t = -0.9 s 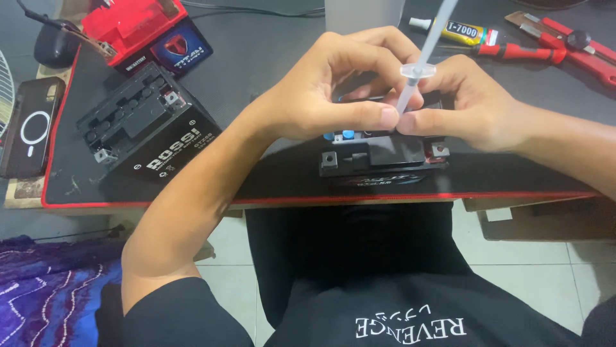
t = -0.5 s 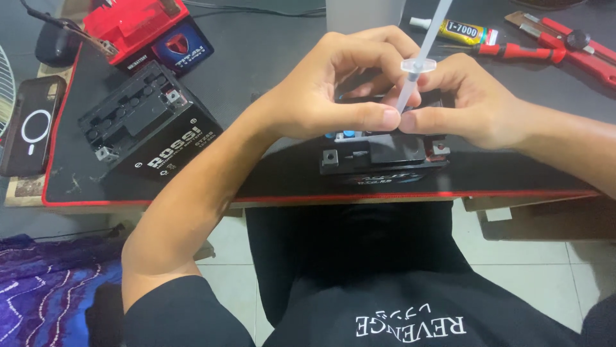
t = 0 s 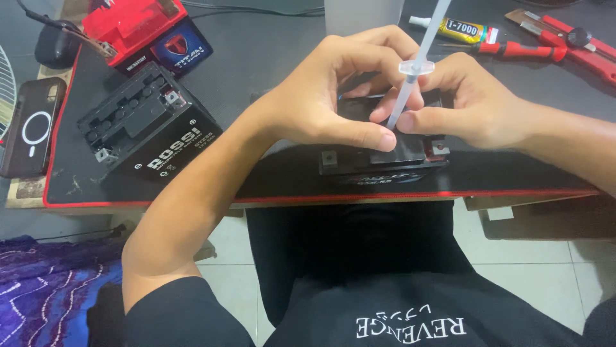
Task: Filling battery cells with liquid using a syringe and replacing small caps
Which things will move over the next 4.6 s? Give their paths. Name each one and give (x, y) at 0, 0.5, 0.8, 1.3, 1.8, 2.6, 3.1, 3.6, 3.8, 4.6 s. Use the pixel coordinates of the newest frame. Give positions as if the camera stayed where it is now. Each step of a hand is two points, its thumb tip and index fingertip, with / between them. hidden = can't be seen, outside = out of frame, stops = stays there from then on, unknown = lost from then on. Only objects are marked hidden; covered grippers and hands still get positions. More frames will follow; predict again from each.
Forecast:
left hand: (398, 146)/(396, 110) (400, 123)/(408, 100) (390, 95)/(405, 78) (386, 75)/(406, 83) (368, 29)/(413, 90) (397, 106)/(401, 102) (395, 107)/(398, 104) (400, 107)/(406, 101) stops
right hand: (399, 122)/(375, 119) (402, 118)/(379, 116) (411, 110)/(377, 113) (408, 111)/(376, 114) (407, 122)/(373, 112) (396, 120)/(391, 122) stops

